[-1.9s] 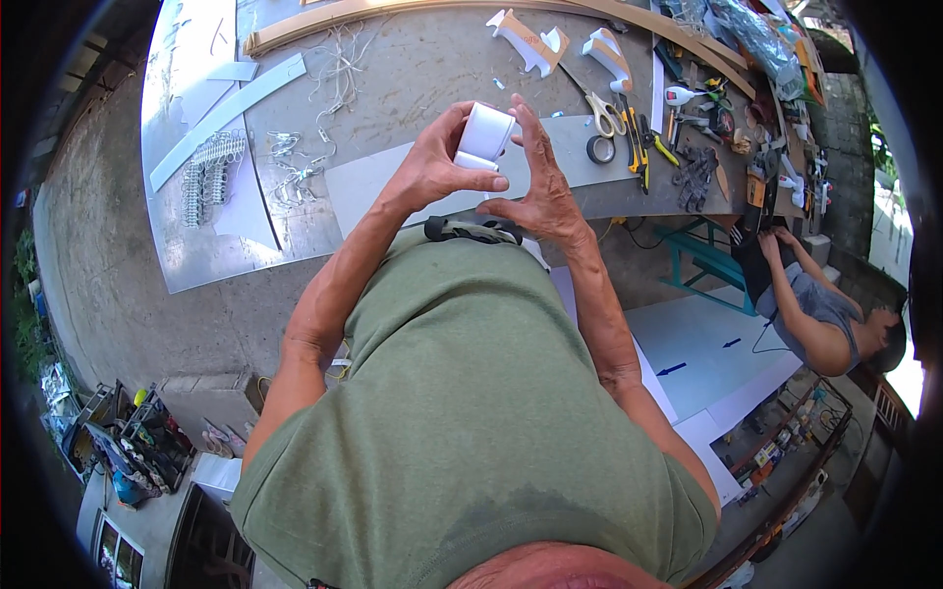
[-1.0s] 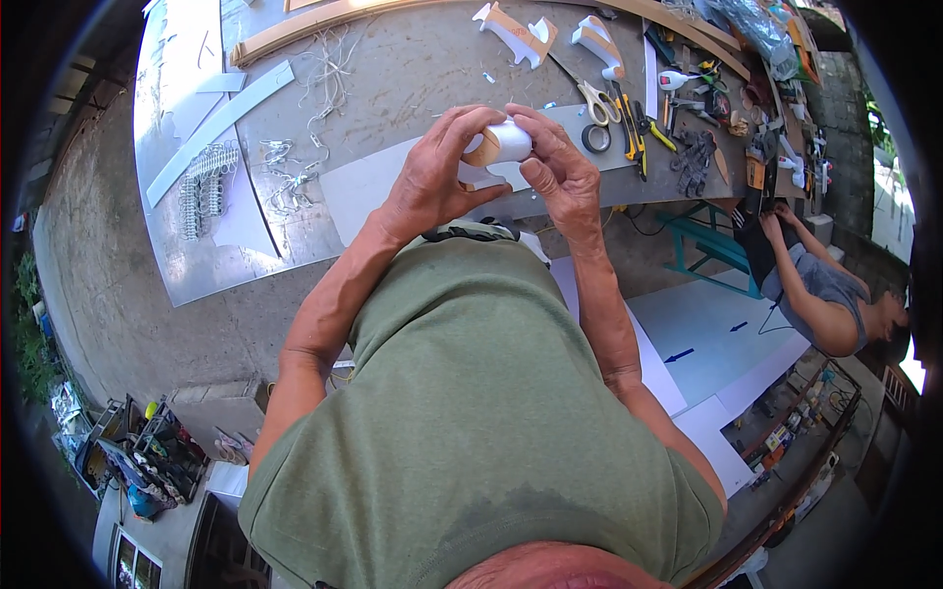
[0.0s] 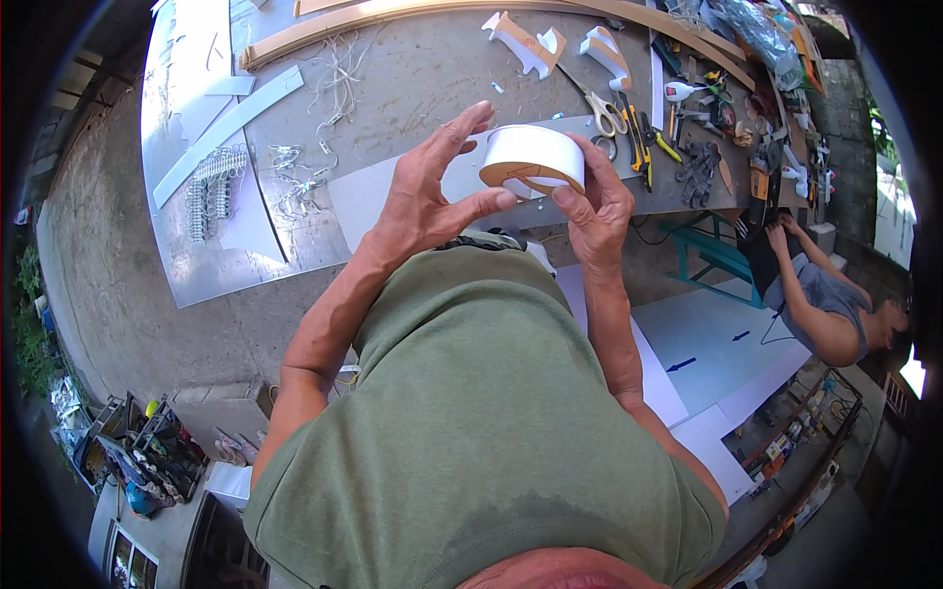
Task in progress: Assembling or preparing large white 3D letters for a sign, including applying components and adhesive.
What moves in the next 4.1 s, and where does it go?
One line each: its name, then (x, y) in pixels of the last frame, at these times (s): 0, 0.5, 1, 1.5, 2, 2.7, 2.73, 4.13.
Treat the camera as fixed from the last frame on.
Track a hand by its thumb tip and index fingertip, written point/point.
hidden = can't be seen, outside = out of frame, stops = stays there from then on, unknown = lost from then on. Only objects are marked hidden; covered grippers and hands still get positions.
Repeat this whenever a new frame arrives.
3D letter e with tan face and white sides: (532, 162) (535, 158) (523, 154) (508, 153) (517, 154) (503, 163) (502, 165) (413, 94)
left hand: (515, 197)/(495, 106) (507, 197)/(498, 121) (494, 176)/(488, 125) (469, 161)/(491, 151) (483, 161)/(497, 150) (485, 174)/(475, 144) (482, 175)/(474, 147) (483, 196)/(481, 176)
right hand: (552, 187)/(568, 136) (567, 188)/(573, 133) (550, 179)/(566, 125) (540, 175)/(542, 128) (544, 174)/(550, 130) (514, 175)/(530, 138) (510, 178)/(523, 143) (500, 140)/(503, 124)

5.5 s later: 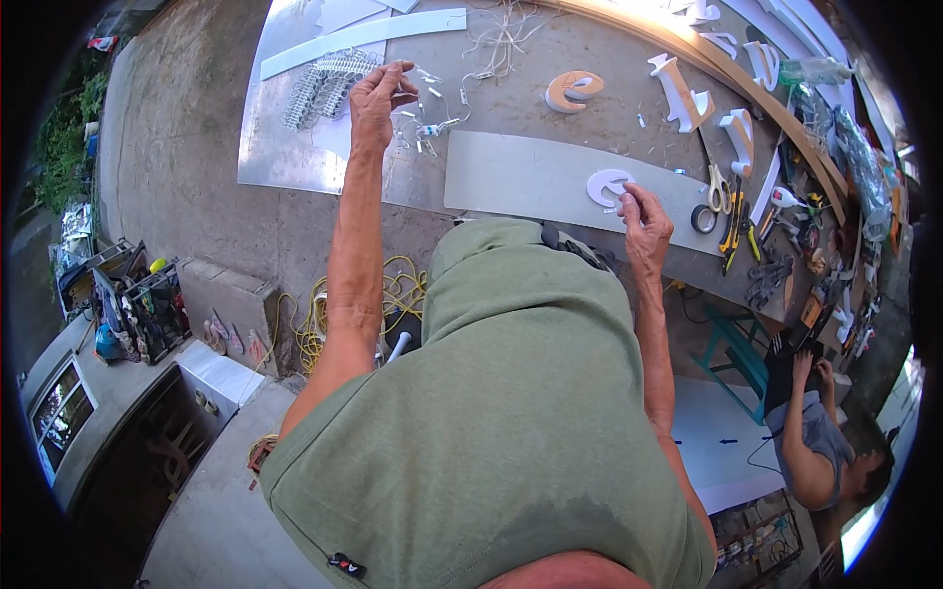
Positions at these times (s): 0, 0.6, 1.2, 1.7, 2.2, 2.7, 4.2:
string of white LED modules: (427, 112) (442, 115) (492, 147) (515, 138) (506, 131) (525, 151) (527, 156)
left hand: (396, 66)/(408, 69) (411, 56)/(451, 38) (519, 202)/(533, 197) (551, 122)/(561, 116) (558, 156)/(570, 148) (574, 161)/(572, 147) (590, 179)/(587, 173)
right hand: (627, 197)/(625, 187) (510, 152)/(488, 131) (547, 104)/(518, 112) (542, 170)/(532, 170) (582, 144)/(563, 137) (593, 152)/(586, 155) (601, 172)/(596, 165)

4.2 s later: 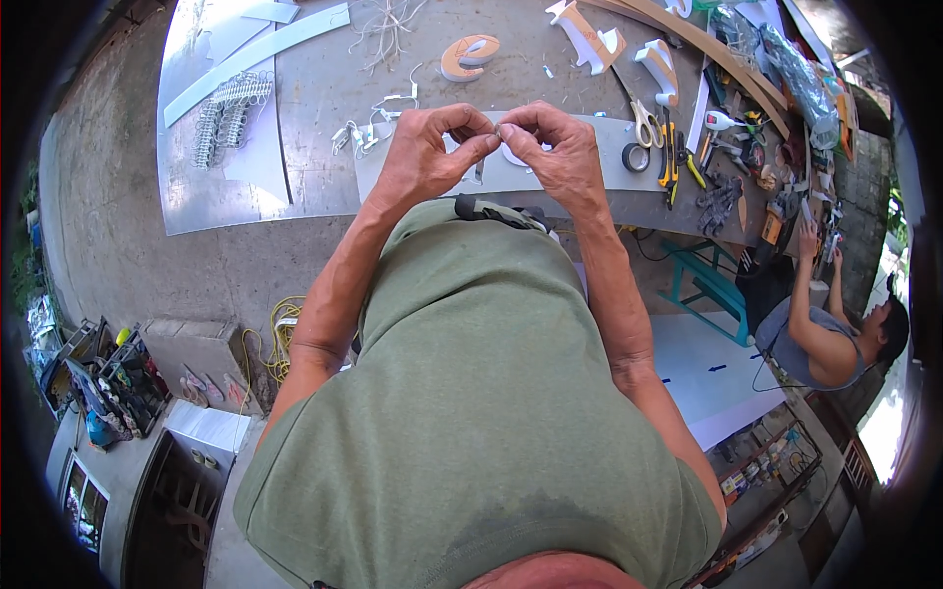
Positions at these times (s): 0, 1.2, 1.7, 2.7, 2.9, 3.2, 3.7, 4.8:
string of white LED modules: (420, 135) (408, 126) (405, 132) (399, 129) stops
left hand: (496, 143)/(492, 137) (477, 140)/(477, 138) (470, 112)/(478, 98) (491, 130)/(491, 130) (496, 132)/(496, 132) (499, 137)/(498, 137) (499, 137)/(495, 136) (491, 128)/(490, 123)
right hand: (507, 133)/(501, 126) (527, 153)/(520, 142) (538, 116)/(528, 115) (519, 137)/(515, 121) (522, 139)/(519, 127) (518, 143)/(518, 132) (514, 145)/(516, 135) (580, 105)/(579, 98)

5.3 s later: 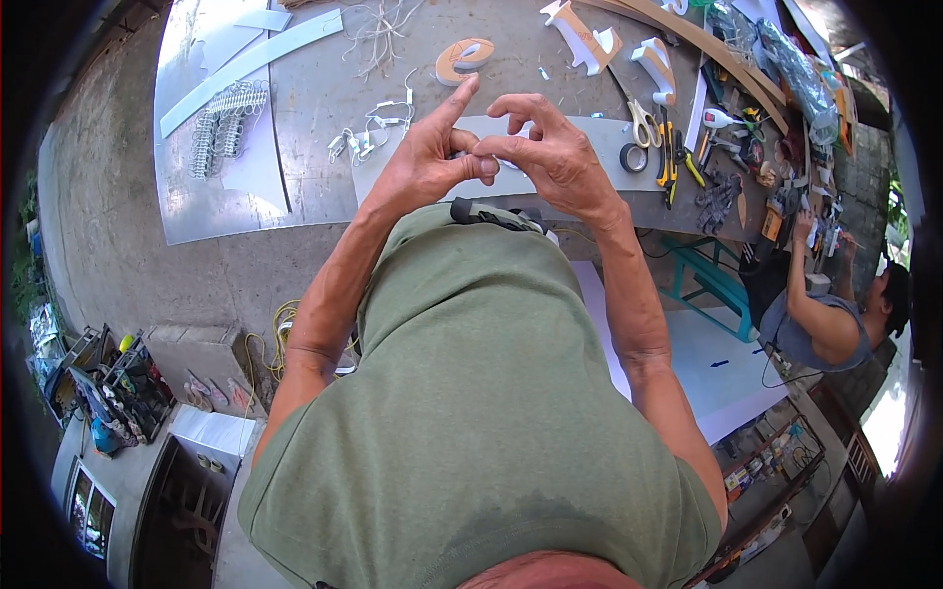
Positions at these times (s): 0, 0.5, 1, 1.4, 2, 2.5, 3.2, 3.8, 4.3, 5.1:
string of white LED modules: (395, 137) (393, 138) (396, 137) (394, 137) (401, 140) (392, 137) (381, 140) (376, 130) (387, 122) (373, 145)
short white wire: hidden hidden hidden hidden hidden hidden (364, 49) outside (464, 48) (497, 170)
left hand: (496, 163)/(471, 83) (498, 155)/(493, 152) (493, 153)/(491, 155) (495, 158)/(492, 161) (449, 119)/(460, 123) (359, 128)/(366, 121) (352, 158)/(353, 150) (360, 134)/(366, 126) (425, 108)/(425, 92) (479, 141)/(488, 139)
right hand: (508, 150)/(488, 147) (513, 151)/(513, 142) (510, 156)/(506, 141) (513, 157)/(517, 152) (611, 102)/(608, 96) (520, 129)/(520, 130) (369, 52)/(357, 44) outside (543, 40)/(529, 33) (536, 153)/(528, 132)

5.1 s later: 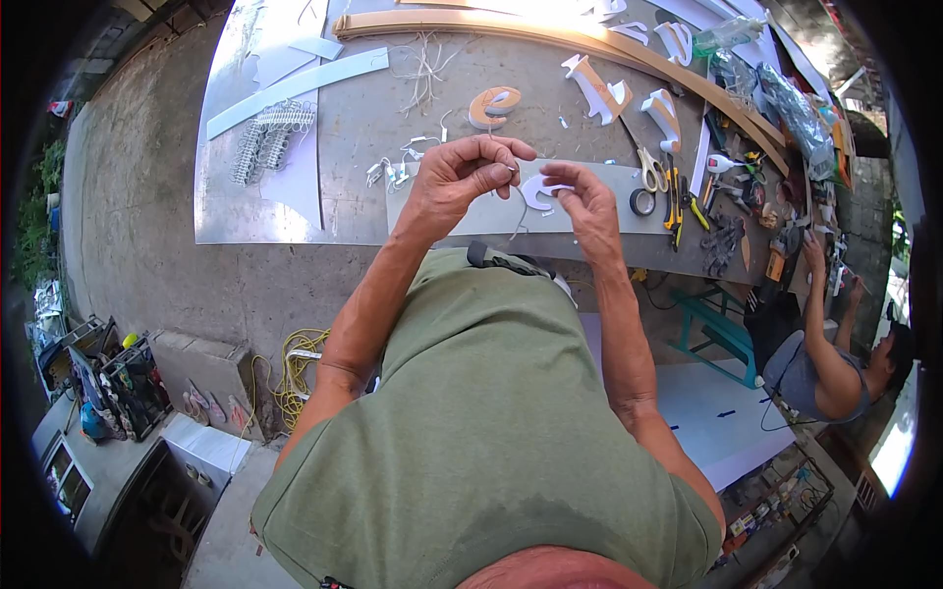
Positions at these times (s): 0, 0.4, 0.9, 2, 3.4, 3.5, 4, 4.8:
short white wire: (522, 196) (524, 217) (527, 202) (549, 196) (552, 198) (553, 200) (548, 210) (542, 217)
left hand: (508, 170)/(515, 170) (530, 203)/(529, 205) (529, 178)/(534, 177) (542, 197)/(538, 196) (555, 199)/(548, 192) (554, 196)/(548, 190) (556, 200)/(554, 199) (553, 210)/(551, 203)
right hand: (554, 189)/(548, 170) (539, 173)/(526, 150) (555, 167)/(556, 157) (575, 200)/(568, 191) (568, 203)/(570, 193) (570, 200)/(573, 191) (568, 205)/(574, 196) (566, 209)/(573, 202)

